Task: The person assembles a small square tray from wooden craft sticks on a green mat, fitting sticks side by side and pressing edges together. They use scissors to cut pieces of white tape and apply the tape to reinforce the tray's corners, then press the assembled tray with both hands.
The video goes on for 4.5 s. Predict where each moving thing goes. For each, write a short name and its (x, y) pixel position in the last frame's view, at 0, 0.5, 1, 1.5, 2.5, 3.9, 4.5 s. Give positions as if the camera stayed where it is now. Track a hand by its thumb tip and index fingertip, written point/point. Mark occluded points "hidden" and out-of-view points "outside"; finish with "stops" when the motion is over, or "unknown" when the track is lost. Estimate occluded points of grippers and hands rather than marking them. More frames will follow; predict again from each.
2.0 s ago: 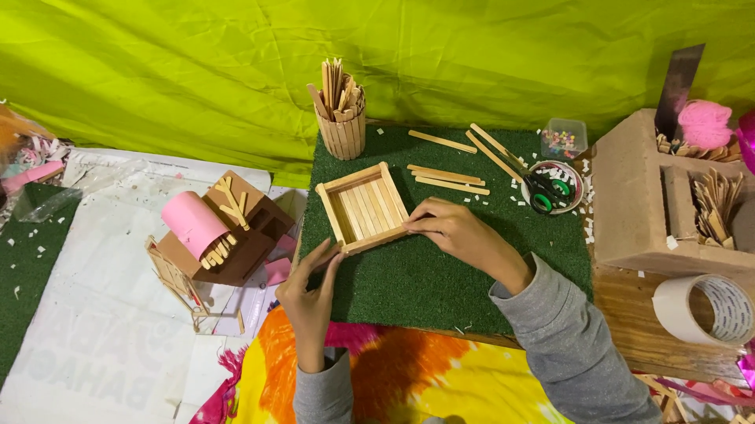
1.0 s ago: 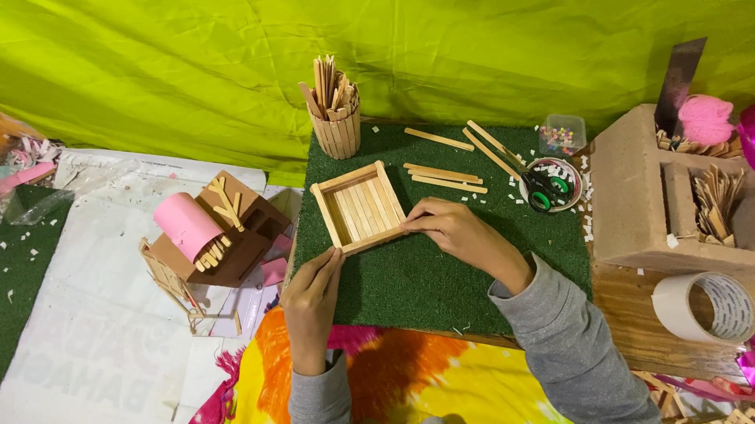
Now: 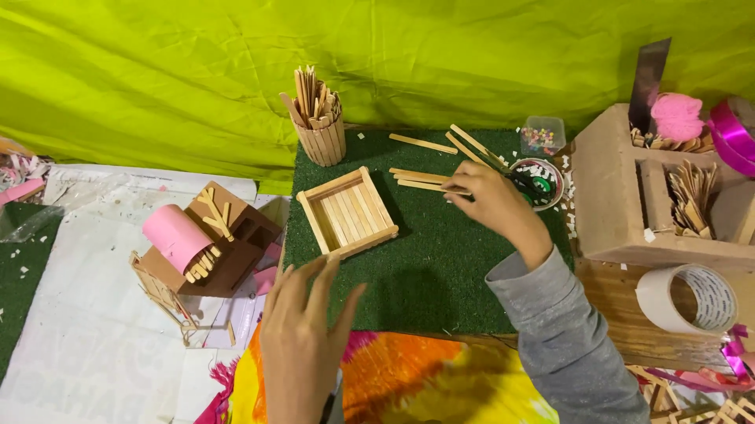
wooden craft stick: (429, 186) (440, 177) (446, 210) (461, 223) (470, 216) stops
black and green scissors: (525, 181) (525, 181) (525, 181) (518, 185) (507, 167) (500, 173) (515, 194)
thin white tape roll: (536, 184) (536, 184) (536, 184) (536, 184) (523, 192) (482, 178) (474, 201)
left hand: (360, 286)/(336, 255) (419, 188)/(421, 166) (426, 219)/(427, 210) (440, 233)/(434, 223) (479, 198)/(471, 189) (486, 208)/(492, 150) (476, 224)/(481, 173)
right hand: (448, 196)/(444, 188) (460, 185)/(457, 184) (470, 209)/(461, 212) (532, 204)/(536, 184) (514, 187)/(532, 146) (485, 193)/(494, 156) (520, 218)/(536, 193)

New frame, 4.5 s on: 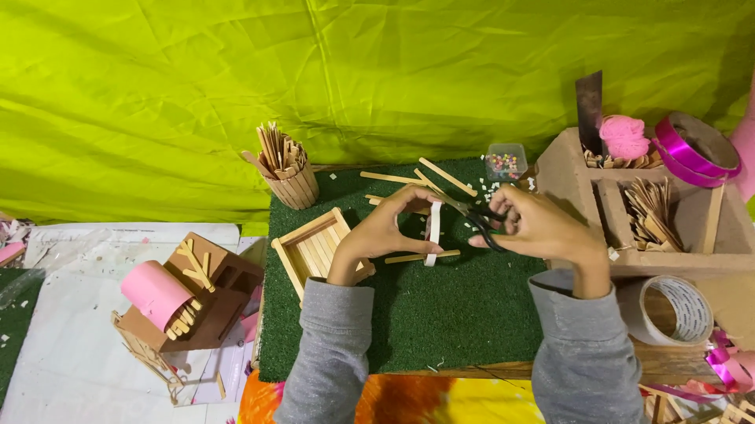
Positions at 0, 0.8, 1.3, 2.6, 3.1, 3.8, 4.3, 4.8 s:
black and green scissors: (475, 218) (476, 197) (478, 198) (526, 171) (476, 196) (450, 195) (493, 225) (490, 228)
thin white tape roll: (433, 232) (454, 230) (454, 231) (500, 189) (446, 212) (437, 220) (440, 234) (442, 238)
left hand: (438, 253)/(438, 203) (439, 225)/(443, 198) (444, 220)/(445, 188) (454, 224)/(461, 187) (456, 233)/(446, 181) (439, 236)/(436, 191) (438, 253)/(448, 206) (444, 258)/(453, 213)
right hand: (480, 243)/(494, 215) (460, 223)/(469, 193) (462, 226)/(469, 197) (498, 186)/(525, 162) (455, 209)/(472, 182) (458, 222)/(459, 193) (519, 249)/(517, 224) (516, 249)/(511, 228)

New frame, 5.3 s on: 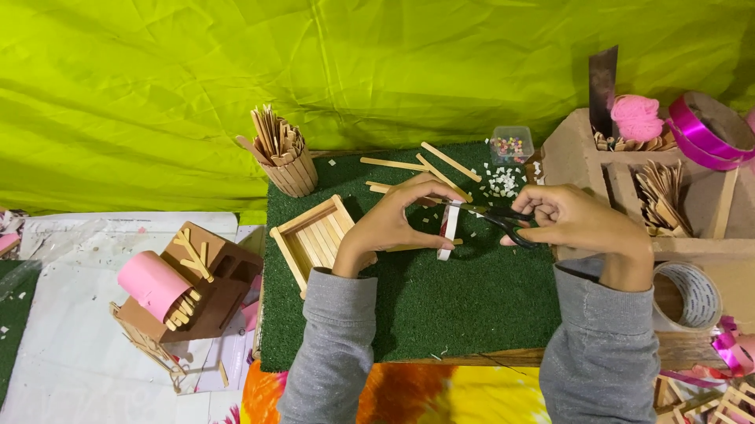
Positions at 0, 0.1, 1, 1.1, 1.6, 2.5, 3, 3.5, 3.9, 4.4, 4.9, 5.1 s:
black and green scissors: (495, 217) (496, 218) (480, 203) (478, 201) (484, 182) (492, 177) (484, 189) (482, 189) (490, 176) (442, 201) stops
thin white tape roll: (448, 230) (448, 230) (450, 225) (450, 224) (471, 224) (501, 227) stops
small piece of white tape: hidden hidden hidden hidden hidden (459, 178) (450, 188) (448, 189) (434, 176) (418, 169) stops
left hand: (449, 250)/(459, 205) (449, 250)/(460, 205) (451, 243)/(447, 164) (454, 243)/(444, 155) (452, 211)/(438, 147) (413, 173)/(457, 177) (440, 199)/(440, 184) (440, 198)/(441, 190) (427, 183)/(428, 178) (418, 175)/(418, 174) stops
right hand: (521, 239)/(516, 218) (524, 237)/(519, 219) (491, 246)/(509, 194) (487, 240)/(505, 189) (472, 206)/(487, 172) (465, 183)/(493, 159) (458, 194)/(490, 166) (456, 194)/(487, 166) (457, 191)/(488, 157) (436, 232)/(439, 209) (435, 232)/(435, 214) (436, 232)/(434, 216)

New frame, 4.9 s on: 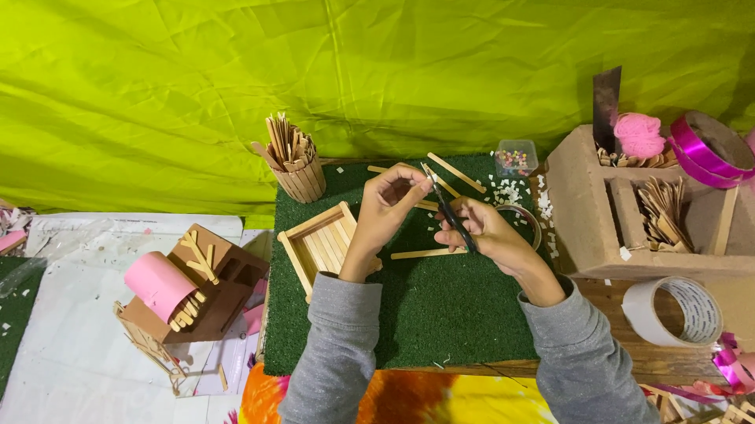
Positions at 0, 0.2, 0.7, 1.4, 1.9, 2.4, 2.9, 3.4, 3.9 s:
black and green scissors: (447, 207) (447, 207) (447, 208) (443, 209) (470, 189) (469, 203) (469, 204) (493, 202) hidden
small piece of white tape: (429, 179) (429, 179) (429, 179) (425, 179) (425, 178) (427, 154) (426, 163) (397, 140) (428, 152)
left hand: (429, 186)/(429, 184) (429, 186)/(428, 185) (428, 187)/(426, 187) (426, 185)/(424, 184) (423, 186)/(423, 182) (431, 197)/(422, 156) (428, 199)/(424, 165) (420, 180)/(398, 147) (428, 177)/(426, 154)
right hand: (441, 239)/(441, 220) (442, 238)/(440, 222) (440, 239)/(438, 224) (436, 236)/(443, 226) (465, 215)/(485, 198) (484, 223)/(487, 198) (484, 226)/(488, 198) (504, 227)/(518, 206) (458, 199)/(460, 189)

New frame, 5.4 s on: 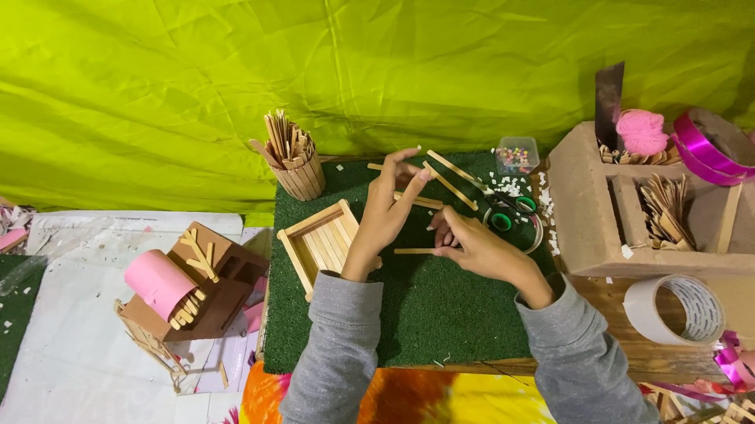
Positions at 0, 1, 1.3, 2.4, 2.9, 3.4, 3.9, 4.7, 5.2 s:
wooden craft stick: (426, 251) (460, 200) (469, 195) (461, 203) (463, 200) (467, 190) (466, 184) (487, 177) (455, 190)
small piece of white tape: (419, 147) (425, 170) (422, 166) (419, 176) (420, 170) (425, 168) (434, 170) (431, 168) (447, 170)
left hand: (424, 174)/(418, 150) (425, 198)/(421, 173) (427, 197)/(417, 170) (436, 207)/(416, 178) (443, 205)/(417, 175) (444, 201)/(420, 171) (441, 198)/(425, 167) (451, 205)/(424, 169) (445, 188)/(444, 172)
right hand: (439, 251)/(438, 230) (474, 201)/(483, 178) (470, 191)/(479, 176) (451, 205)/(450, 204) (453, 203)/(452, 202) (459, 195)/(456, 199) (471, 189)/(468, 190) (495, 175)/(516, 144) (465, 195)/(460, 169)

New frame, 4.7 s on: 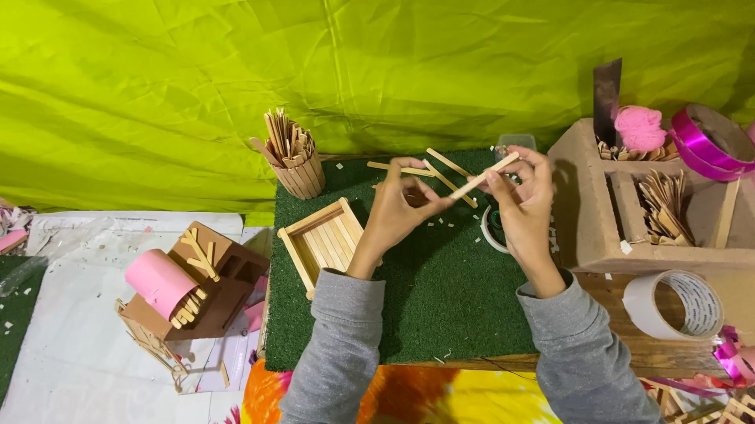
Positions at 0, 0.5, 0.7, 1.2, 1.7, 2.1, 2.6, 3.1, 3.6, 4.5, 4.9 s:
wooden craft stick: (484, 175) (451, 188) (454, 202) (456, 213) (456, 182) (483, 173) (487, 170) (490, 168) (488, 167) (470, 157) (436, 212)
small piece of white tape: (428, 167) (444, 168) (448, 180) hidden hidden hidden hidden hidden hidden hidden hidden
left hand: (448, 203)/(421, 168) (442, 187)/(440, 171) (440, 189)/(445, 179) (441, 197)/(454, 191) (430, 180)/(430, 171) (439, 191)/(441, 182) (443, 195)/(445, 185) (444, 195)/(448, 185) (447, 194)/(450, 185) (438, 197)/(438, 185) (443, 212)/(440, 190)
right hand: (491, 174)/(512, 143) (462, 193)/(457, 168) (461, 191)/(457, 174) (460, 192)/(457, 190) (477, 182)/(475, 180) (459, 189)/(459, 184) (455, 192)/(458, 188) (457, 190)/(459, 186) (455, 189)/(458, 185) (483, 144)/(496, 126) (460, 177)/(458, 173)

